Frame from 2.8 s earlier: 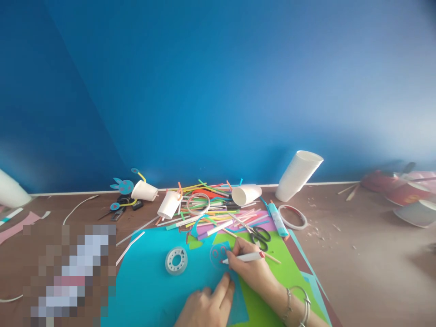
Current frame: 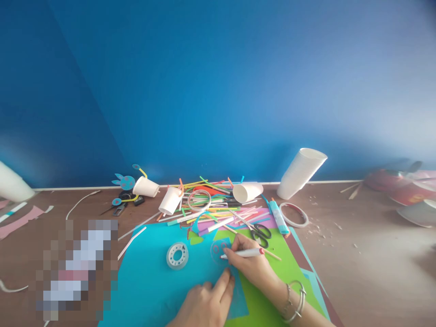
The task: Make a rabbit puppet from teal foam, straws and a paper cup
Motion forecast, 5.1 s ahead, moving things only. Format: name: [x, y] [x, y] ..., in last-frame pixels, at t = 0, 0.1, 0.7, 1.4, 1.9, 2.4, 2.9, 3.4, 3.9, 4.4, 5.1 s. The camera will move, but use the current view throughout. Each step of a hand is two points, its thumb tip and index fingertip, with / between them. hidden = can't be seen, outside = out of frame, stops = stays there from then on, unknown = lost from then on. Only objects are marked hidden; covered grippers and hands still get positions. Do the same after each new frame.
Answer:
white marker with red tip: [244, 253] [244, 254] [252, 245] [248, 246] stops
right hand: [226, 249]/[234, 255] [225, 249]/[234, 255] [234, 235]/[244, 245] [231, 241]/[240, 247] stops

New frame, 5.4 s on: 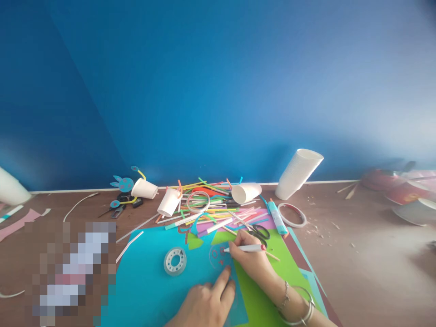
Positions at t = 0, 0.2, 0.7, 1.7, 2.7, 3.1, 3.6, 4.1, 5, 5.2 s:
white marker with red tip: [245, 248] [245, 248] [245, 247] [240, 243] [236, 248] stops
right hand: [232, 244]/[239, 250] [232, 244]/[239, 250] [230, 243]/[237, 250] [224, 239]/[233, 246] [221, 245]/[229, 251] stops

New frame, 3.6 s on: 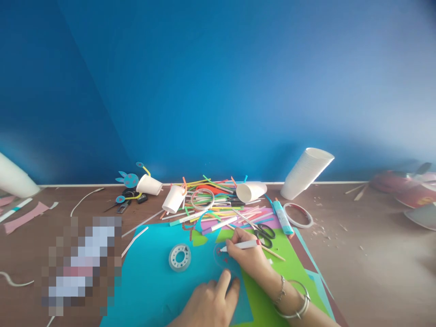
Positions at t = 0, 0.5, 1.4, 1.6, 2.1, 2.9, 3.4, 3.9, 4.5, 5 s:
white marker with red tip: [242, 245] [242, 246] [241, 245] [241, 245] [249, 238] stops
right hand: [228, 242]/[236, 248] [229, 244]/[235, 249] [228, 243]/[234, 248] [227, 242]/[234, 248] [233, 229]/[241, 241] [234, 236]/[242, 243] [233, 237]/[241, 244] [234, 236]/[242, 244] stops

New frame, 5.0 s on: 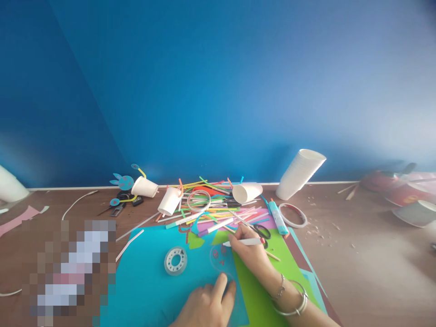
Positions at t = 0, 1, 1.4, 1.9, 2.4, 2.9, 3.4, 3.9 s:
right hand: [232, 235]/[240, 244] [234, 238]/[242, 245] [234, 236]/[242, 244] [232, 233]/[241, 244] [225, 240]/[234, 246] stops

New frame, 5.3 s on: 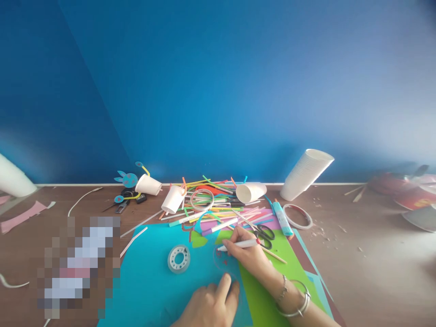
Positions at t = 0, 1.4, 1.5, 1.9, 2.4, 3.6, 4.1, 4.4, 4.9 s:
white marker with red tip: [239, 245] [255, 246] [255, 246] [252, 252] [248, 254] [259, 244] [259, 247] [261, 253] [249, 257]
left hand: [227, 300]/[235, 283] [224, 300]/[234, 282] [225, 300]/[235, 285] [226, 301]/[234, 289] [226, 300]/[235, 287] [228, 312]/[228, 310] [228, 323]/[234, 313] [223, 316]/[233, 289] [224, 305]/[231, 288]
right hand: [224, 240]/[234, 246] [239, 236]/[250, 248] [238, 238]/[248, 248] [234, 247]/[244, 253] [231, 250]/[241, 255] [244, 232]/[253, 247] [243, 236]/[248, 247] [240, 244]/[247, 253] [232, 252]/[241, 259]

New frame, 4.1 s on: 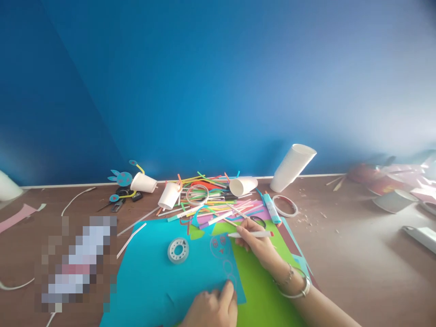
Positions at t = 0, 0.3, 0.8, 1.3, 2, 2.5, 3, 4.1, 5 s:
white marker with red tip: [251, 234] [252, 240] [242, 244] stops
left hand: [225, 303]/[229, 294] [220, 297]/[228, 273] [221, 287]/[226, 273] [221, 285]/[226, 272] [221, 285]/[226, 272] [220, 285]/[225, 273] [220, 284]/[226, 272] [221, 286]/[226, 273] [222, 288]/[226, 273]
right hand: [236, 226]/[241, 235] [234, 233]/[240, 240] [227, 241]/[235, 246] stops

